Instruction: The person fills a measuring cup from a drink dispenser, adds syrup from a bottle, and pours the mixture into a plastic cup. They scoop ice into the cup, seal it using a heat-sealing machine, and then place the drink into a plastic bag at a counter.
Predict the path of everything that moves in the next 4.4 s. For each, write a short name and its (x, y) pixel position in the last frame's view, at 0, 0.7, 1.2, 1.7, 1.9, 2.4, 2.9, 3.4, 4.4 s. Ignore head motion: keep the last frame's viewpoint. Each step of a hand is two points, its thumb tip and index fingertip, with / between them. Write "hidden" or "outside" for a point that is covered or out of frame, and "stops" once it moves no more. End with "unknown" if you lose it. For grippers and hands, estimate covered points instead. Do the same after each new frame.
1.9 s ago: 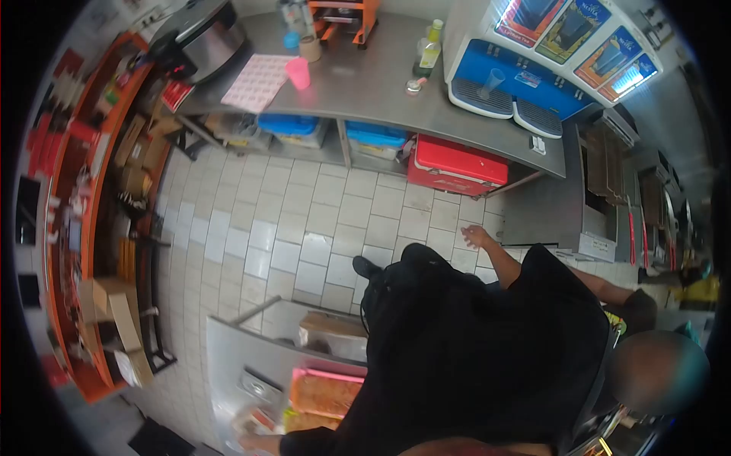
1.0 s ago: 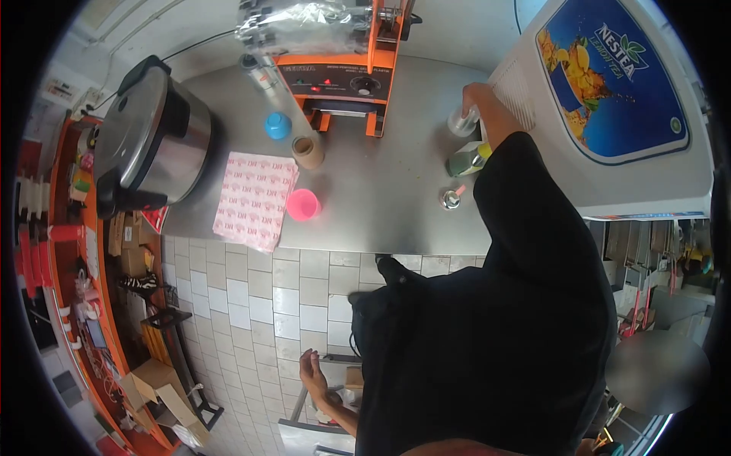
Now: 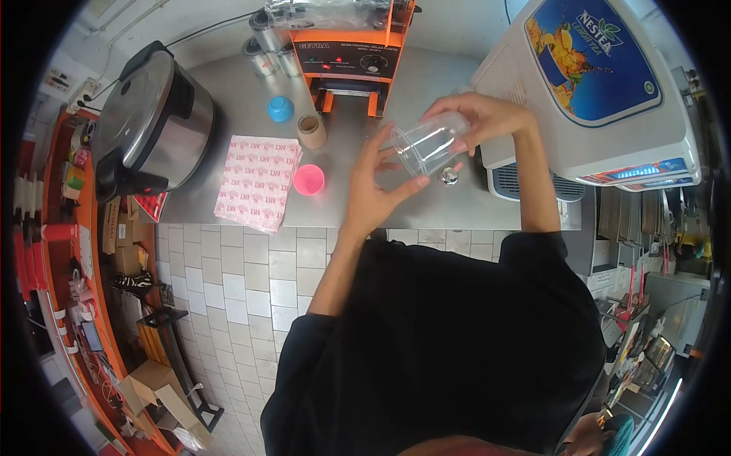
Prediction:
clear plastic cup: (418, 148) (400, 206) (372, 222) (317, 311) (322, 306) (335, 294) (318, 286) (323, 271) (392, 204)
stack of clear plastic cups: (448, 131) (429, 187) (385, 217) (455, 47) (457, 92) (445, 106) stops
left hand: (427, 180)/(392, 125) (409, 230)/(384, 185) (380, 255)/(348, 220) (300, 331)/(284, 268) (303, 334)/(302, 258) (338, 325)/(305, 251) (334, 319)/(319, 253) (337, 287)/(321, 249) (411, 214)/(388, 196)
right hand: (457, 153)/(426, 123) (447, 211)/(420, 178) (409, 234)/(379, 209) (464, 58)/(461, 28) (476, 75)/(475, 56) (451, 104)/(454, 91) (420, 73)/(426, 62) (429, 234)/(426, 234) (492, 226)/(492, 222)

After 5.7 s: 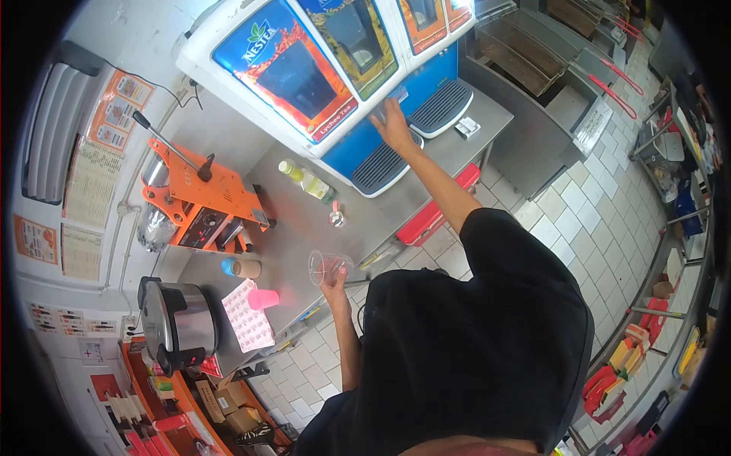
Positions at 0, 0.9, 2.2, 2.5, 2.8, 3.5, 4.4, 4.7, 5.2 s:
clear plastic cup: (330, 269) (349, 280) (397, 240) (394, 235) (384, 230) (374, 252) (370, 287) (373, 281) (374, 281)
clear measuring cup: (394, 128) (410, 121) outside hidden hidden (476, 83) (386, 115) stops
left hand: (346, 268)/(328, 259) (368, 282)/(346, 272) (414, 251)/(402, 231) (411, 241)/(404, 223) (403, 229)/(391, 209) (393, 257)/(369, 238) (390, 298)/(361, 266) (396, 296)/(366, 260) (381, 295)/(369, 258)
right hand: (374, 117)/(383, 98) (404, 129)/(410, 107) unknown

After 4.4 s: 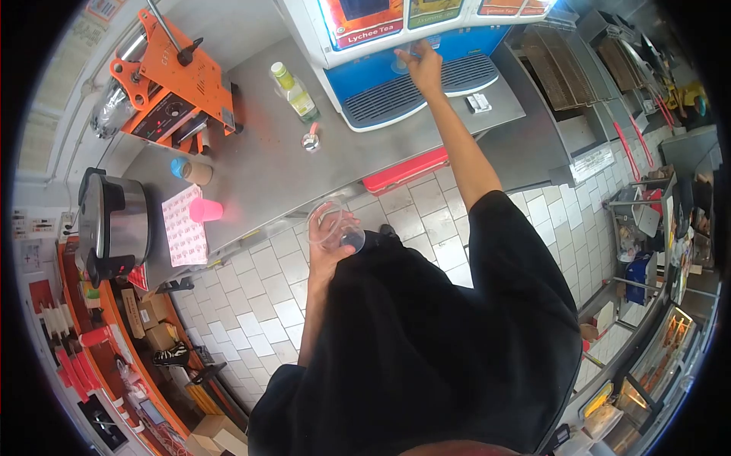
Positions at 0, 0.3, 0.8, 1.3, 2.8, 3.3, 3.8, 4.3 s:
clear plastic cup: (337, 229) (342, 223) (343, 224) (344, 221) (348, 211) (349, 212) (349, 211) hidden
left hand: (358, 250)/(332, 202) (364, 248)/(339, 197) (349, 243)/(343, 196) (358, 242)/(342, 196) (365, 226)/(340, 192) stops

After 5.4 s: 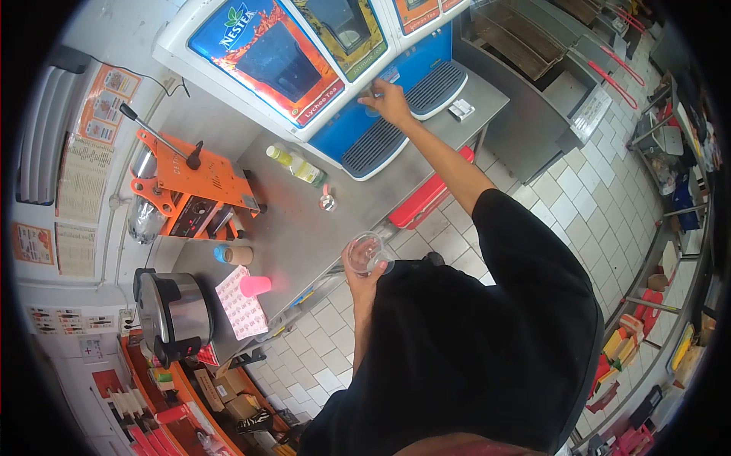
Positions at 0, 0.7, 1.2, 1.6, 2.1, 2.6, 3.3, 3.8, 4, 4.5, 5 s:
clear plastic cup: (370, 255) (360, 196) (379, 139) (377, 147) (369, 161) (359, 187) (375, 187) (372, 181) (366, 182) (318, 231) (307, 242)
clear measuring cup: (376, 99) (377, 100) (384, 115) (380, 123) (374, 133) (374, 105) (375, 109) (365, 148) (366, 148) (370, 131) (363, 136)
left hand: (387, 262)/(356, 239) (381, 203)/(349, 182) (397, 147)/(362, 129) (398, 158)/(362, 138) (389, 171)/(352, 152) (378, 195)/(341, 175) (390, 197)/(356, 176) (388, 189)/(355, 170) (383, 192)/(350, 172) (328, 237)/(302, 221) (314, 254)/(291, 236)
right hand: (362, 101)/(369, 87) (368, 103)/(374, 83) (396, 123)/(388, 99) (390, 121)/(367, 124) (382, 139)/(357, 141) (363, 106)/(374, 86) (362, 110)/(373, 89) (377, 159)/(356, 170) (374, 160)/(350, 165) (362, 138)/(375, 116) (282, 173)/(293, 155)

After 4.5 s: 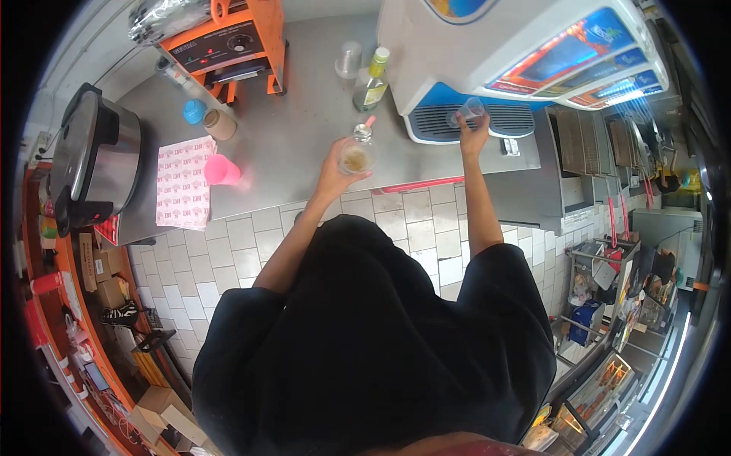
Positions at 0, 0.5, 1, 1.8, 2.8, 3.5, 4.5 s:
clear plastic cup: (356, 158) (321, 158) stops
green syrup bottle: (371, 84) (370, 84) (356, 104) (375, 168) (363, 219) stops
white bottle cap: (382, 54) (383, 55) (360, 58) (308, 94) (249, 152) (244, 151) (245, 147)
left hand: (372, 175)/(354, 139) (329, 177)/(311, 141) (311, 86)/(318, 64) (326, 102)/(328, 94) (256, 153)/(266, 147) stops
right hand: (457, 113)/(479, 107) (366, 78)/(390, 71) (349, 87)/(356, 75) (350, 153)/(369, 139) (327, 178)/(342, 179) stops

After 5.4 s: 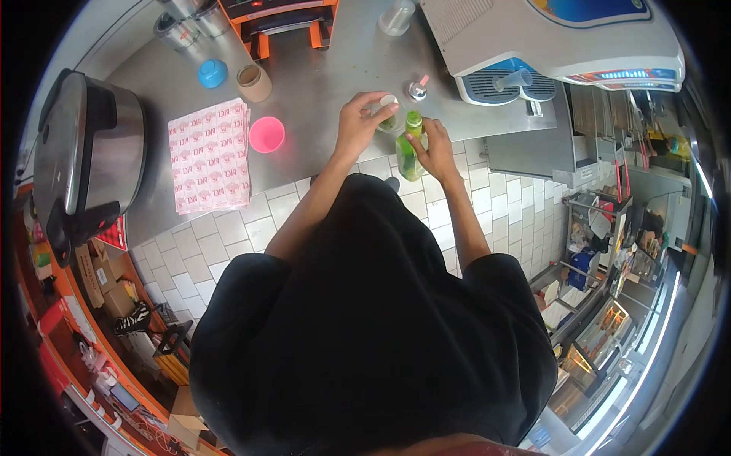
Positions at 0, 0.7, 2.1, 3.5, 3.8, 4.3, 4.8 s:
clear plastic cup: (391, 117) (391, 117) (391, 117) (431, 160) (451, 183) (421, 165) (424, 148)
green syrup bottle: (411, 149) (440, 158) (449, 142) (428, 45) (428, 45) hidden hidden
white bottle cap: (388, 101) (441, 130) (482, 101) (456, 19) (456, 19) hidden hidden
red cooler lid: hidden hidden hidden (473, 139) (473, 139) (473, 139) (452, 120)
left hand: (396, 106)/(389, 96) (449, 142)/(438, 123) (401, 77)/(395, 52) (456, 175)/(444, 144) (470, 196)/(461, 168) (429, 178)/(433, 156) (431, 168)/(438, 140)
right hand: (409, 136)/(418, 121) (425, 151)/(442, 135) (458, 124)/(467, 106) (463, 199)/(463, 194) (456, 168)/(452, 166) (444, 150)/(446, 146) (449, 131)/(448, 128)

